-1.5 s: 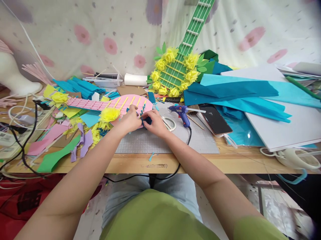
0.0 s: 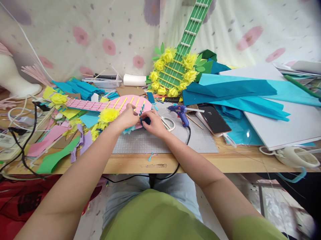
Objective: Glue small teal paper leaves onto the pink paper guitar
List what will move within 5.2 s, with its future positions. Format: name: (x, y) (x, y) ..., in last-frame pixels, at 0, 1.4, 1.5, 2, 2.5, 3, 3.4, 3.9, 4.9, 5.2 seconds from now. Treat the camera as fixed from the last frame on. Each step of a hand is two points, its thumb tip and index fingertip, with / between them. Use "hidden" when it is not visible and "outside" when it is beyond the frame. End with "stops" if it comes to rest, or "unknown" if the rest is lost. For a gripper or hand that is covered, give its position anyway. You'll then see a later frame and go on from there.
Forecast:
blue hot glue gun: (181, 111) (180, 112) (180, 112) (178, 111) (178, 111) (171, 105) (160, 107) (158, 108) stops
left hand: (139, 120)/(136, 108) (132, 111)/(130, 108) (131, 111)/(130, 106) (132, 103)/(131, 102) (134, 106)/(131, 103) (137, 107)/(137, 106) (140, 109)/(134, 105) stops
right hand: (145, 122)/(140, 119) (180, 122)/(188, 121) (178, 119)/(186, 118) (173, 117)/(177, 116) (174, 116)/(177, 116) (165, 111)/(166, 112) (155, 113)/(158, 115) (152, 114)/(154, 116) (151, 114)/(153, 114) (151, 115)/(152, 114)

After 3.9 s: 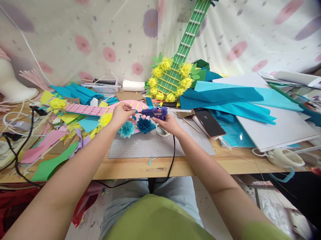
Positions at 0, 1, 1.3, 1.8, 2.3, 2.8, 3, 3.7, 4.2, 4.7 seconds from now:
blue hot glue gun: (157, 113) (157, 113) (157, 113) (178, 114) (175, 116) (178, 114) stops
small teal paper leaf: (135, 111) (136, 111) (136, 111) (135, 107) (134, 111) (150, 114) (151, 111) (151, 112) (156, 117) (150, 119)
left hand: (137, 113)/(132, 109) (139, 113)/(133, 109) (140, 113)/(134, 109) (137, 108)/(131, 105) (136, 112)/(130, 107) (146, 119)/(151, 109) (146, 118)/(155, 107) (147, 114)/(159, 103) (156, 122)/(151, 125) (146, 133)/(149, 129)
right hand: (151, 118)/(153, 121) (151, 118)/(152, 119) (151, 119)/(152, 118) (172, 116)/(175, 117) (175, 125)/(182, 121) (154, 120)/(158, 115) (150, 119)/(153, 112) (150, 118)/(153, 109) (157, 117)/(162, 111) (150, 120)/(154, 114)

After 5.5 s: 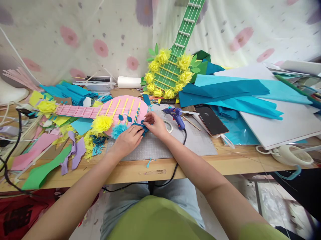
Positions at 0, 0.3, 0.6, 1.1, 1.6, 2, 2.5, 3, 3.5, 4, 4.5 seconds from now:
left hand: (141, 135)/(146, 132) (141, 135)/(146, 132) (141, 135)/(145, 132) (141, 135)/(145, 131) (124, 113)/(125, 111) (130, 117)/(128, 117) (127, 116)/(126, 116) (129, 115)/(129, 114) (131, 116)/(128, 112) (131, 115)/(127, 111) (130, 115)/(126, 110)
right hand: (143, 123)/(145, 118) (144, 125)/(145, 119) (149, 128)/(145, 119) (152, 127)/(148, 117) (167, 121)/(164, 117) (179, 128)/(185, 130) (173, 121)/(178, 119) (171, 119)/(174, 116) stops

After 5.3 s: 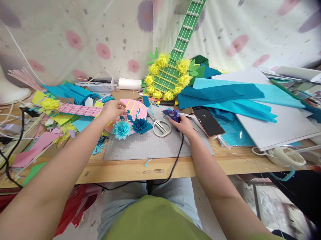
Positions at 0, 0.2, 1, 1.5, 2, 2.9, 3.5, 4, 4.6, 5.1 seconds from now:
blue hot glue gun: (174, 115) (173, 114) (153, 111) (153, 110) (152, 111) (173, 112) stops
small teal paper leaf: (127, 111) (128, 110) (132, 112) (132, 111) (131, 111) (139, 113) (146, 116) (147, 115) (154, 116) (157, 117)
left hand: (128, 113)/(126, 109) (127, 112)/(125, 108) (133, 113)/(127, 106) (133, 113)/(127, 106) (134, 112)/(127, 106) (139, 117)/(141, 105) (140, 117)/(144, 98) (142, 117)/(143, 101) (145, 114)/(147, 107) (146, 129)/(147, 128)
right hand: (169, 120)/(173, 119) (168, 119)/(172, 120) (146, 117)/(151, 121) (146, 115)/(148, 117) (146, 117)/(149, 120) (169, 117)/(175, 116) (148, 117)/(148, 113) (147, 117)/(151, 113) (156, 118)/(155, 114) (158, 118)/(161, 115)

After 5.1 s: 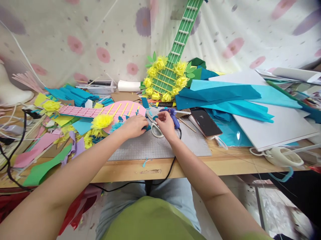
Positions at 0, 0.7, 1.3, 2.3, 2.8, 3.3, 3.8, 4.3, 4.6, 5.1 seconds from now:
small teal paper leaf: (154, 118) (152, 124) (151, 117) (139, 123) (138, 124) (137, 125) (137, 124) (138, 125) hidden hidden
left hand: (144, 130)/(145, 129) (136, 118)/(137, 120) (147, 125)/(145, 121) (141, 138)/(144, 130) (140, 138)/(143, 130) (140, 138)/(144, 130) (139, 138)/(144, 130) (139, 138)/(144, 131) (131, 128)/(134, 121) (128, 121)/(129, 117)
right hand: (156, 119)/(158, 116) (153, 124)/(156, 121) (152, 118)/(154, 115) (141, 124)/(138, 122) (140, 124)/(139, 122) (141, 126)/(137, 122) (145, 128)/(136, 122) (147, 127)/(140, 120) (153, 124)/(148, 119) (167, 130)/(170, 130)

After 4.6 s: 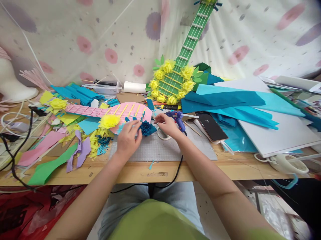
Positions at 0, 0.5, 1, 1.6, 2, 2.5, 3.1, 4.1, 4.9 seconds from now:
blue hot glue gun: (177, 117) (177, 117) (176, 116) (172, 112) (164, 115) (162, 115) (164, 114) (177, 114) (178, 118)
small teal paper leaf: (127, 119) (131, 118) (135, 117) (139, 115) (141, 115) (140, 115) (141, 115) (136, 115) (132, 117)
left hand: (139, 129)/(142, 123) (135, 122)/(135, 118) (135, 118)/(134, 119) (140, 116)/(138, 119) (142, 116)/(140, 118) (140, 116)/(140, 119) (143, 117)/(140, 119) (138, 116)/(136, 117) (133, 117)/(126, 113)
right hand: (160, 126)/(155, 120) (174, 132)/(177, 133) (176, 124)/(182, 121) (167, 118)/(168, 119) (158, 121)/(159, 120) (157, 120)/(158, 118) (158, 119)/(159, 117) (171, 117)/(176, 117) (152, 135)/(153, 121)

